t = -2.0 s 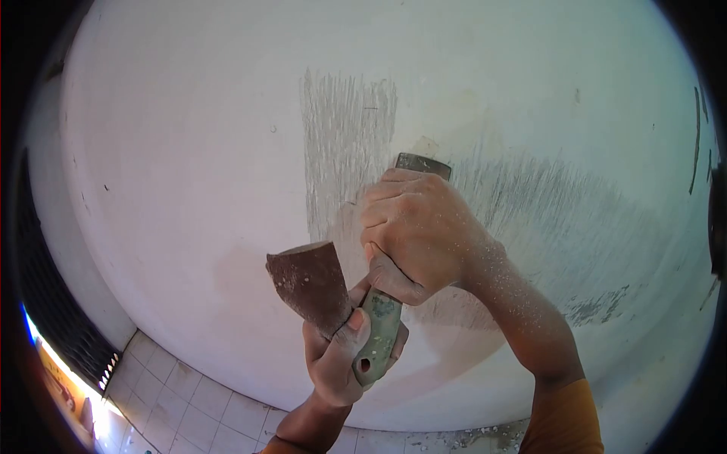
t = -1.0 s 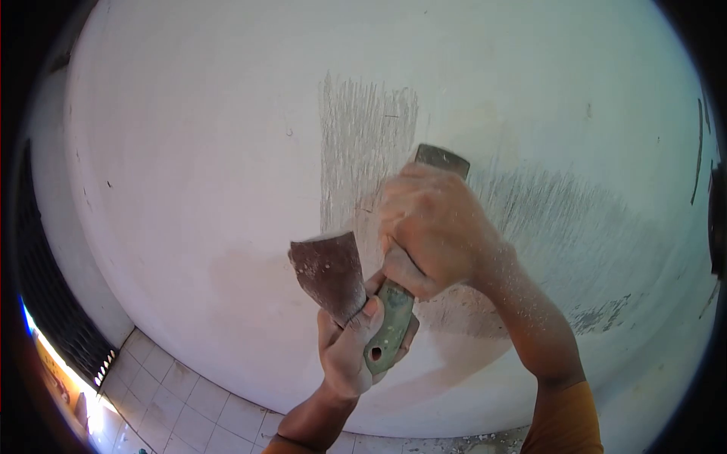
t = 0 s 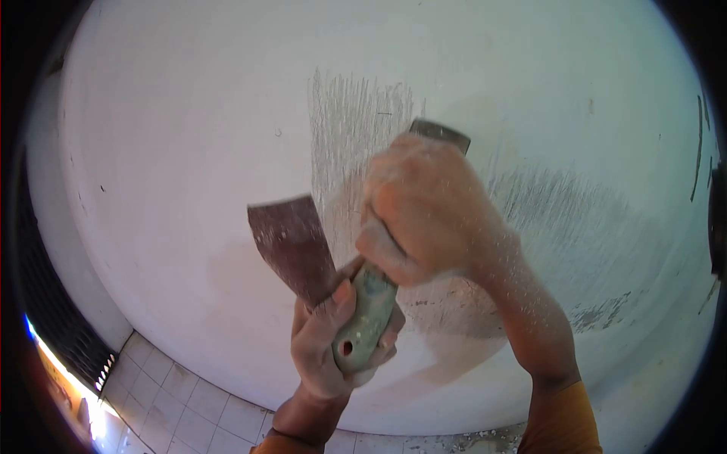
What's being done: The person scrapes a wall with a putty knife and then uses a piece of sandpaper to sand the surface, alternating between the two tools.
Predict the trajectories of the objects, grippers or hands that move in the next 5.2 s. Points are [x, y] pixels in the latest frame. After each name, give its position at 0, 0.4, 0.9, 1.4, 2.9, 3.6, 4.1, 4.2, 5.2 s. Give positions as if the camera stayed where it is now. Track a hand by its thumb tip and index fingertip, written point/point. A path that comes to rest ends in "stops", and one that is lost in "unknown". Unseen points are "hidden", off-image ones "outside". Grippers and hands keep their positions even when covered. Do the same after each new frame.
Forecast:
green-handled putty knife: [389, 250] [384, 281] [384, 284] [390, 237] [384, 239] [382, 257] [379, 412] [372, 426] [481, 296]
rusty brown scraper: [300, 259] [304, 301] [302, 299] [296, 240] [293, 242] [300, 254] [349, 413] [345, 429] [512, 384]
left hand: [337, 292]/[383, 275] [334, 320]/[373, 295] [336, 317]/[369, 301] [336, 267]/[383, 258] [329, 263]/[378, 251] [331, 271]/[384, 251] [360, 420]/[369, 415] [356, 437]/[363, 443] [492, 346]/[511, 328]
right hand: [379, 245]/[404, 235] [370, 275]/[390, 258] [372, 277]/[392, 267] [384, 231]/[396, 217] [373, 217]/[391, 210] [379, 224]/[397, 218] [387, 402]/[381, 398] [407, 421]/[404, 419] [481, 361]/[462, 341]

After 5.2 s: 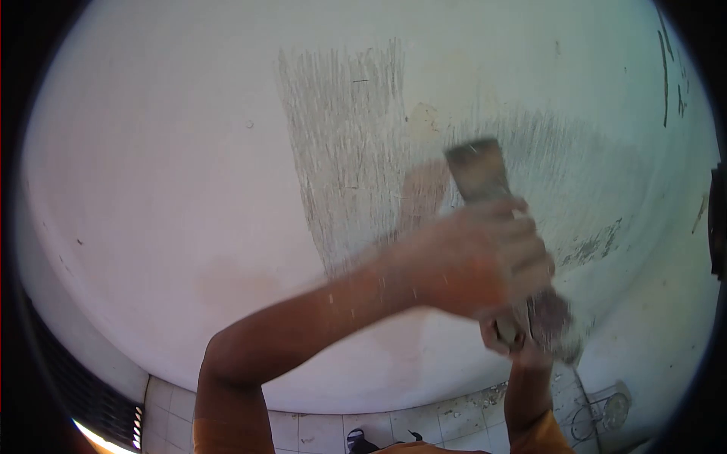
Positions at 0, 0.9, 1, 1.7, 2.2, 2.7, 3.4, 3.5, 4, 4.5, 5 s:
green-handled putty knife: [494, 244] [474, 185] [468, 175] [465, 186] [450, 246] [394, 434] outside [337, 450] [382, 388] [362, 334] [367, 330]
rusty brown scraper: [548, 320] [564, 193] [561, 180] [561, 172] [538, 237] [405, 415] [355, 451] [358, 445] [412, 420] [393, 358] [391, 354]
left hand: [518, 288]/[533, 267] [514, 197]/[497, 161] [498, 183]/[487, 160] [496, 191]/[482, 167] [484, 253]/[482, 218] [403, 422]/[401, 423] outside/[342, 448] [345, 449]/[360, 436] [385, 403]/[395, 397] [364, 342]/[362, 329] [364, 343]/[361, 326]
right hand: [509, 307]/[485, 292] [507, 212]/[483, 201] [505, 221]/[486, 198] [496, 214]/[470, 196] [469, 277]/[444, 263] [401, 432]/[396, 436] outside outside/[340, 445] [392, 425]/[378, 410] [369, 360]/[362, 361] [376, 373]/[373, 366]

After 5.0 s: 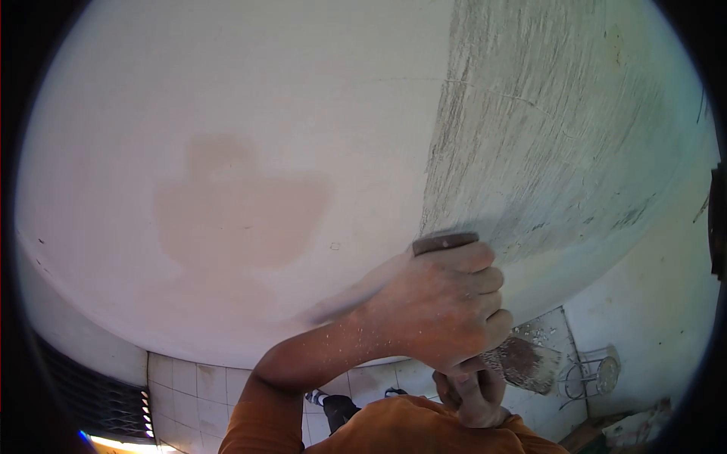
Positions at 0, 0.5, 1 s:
rusty brown scraper: [518, 361] [539, 349] [534, 351]
right hand: [468, 375]/[452, 361] [480, 358]/[462, 361] [483, 364]/[466, 365]

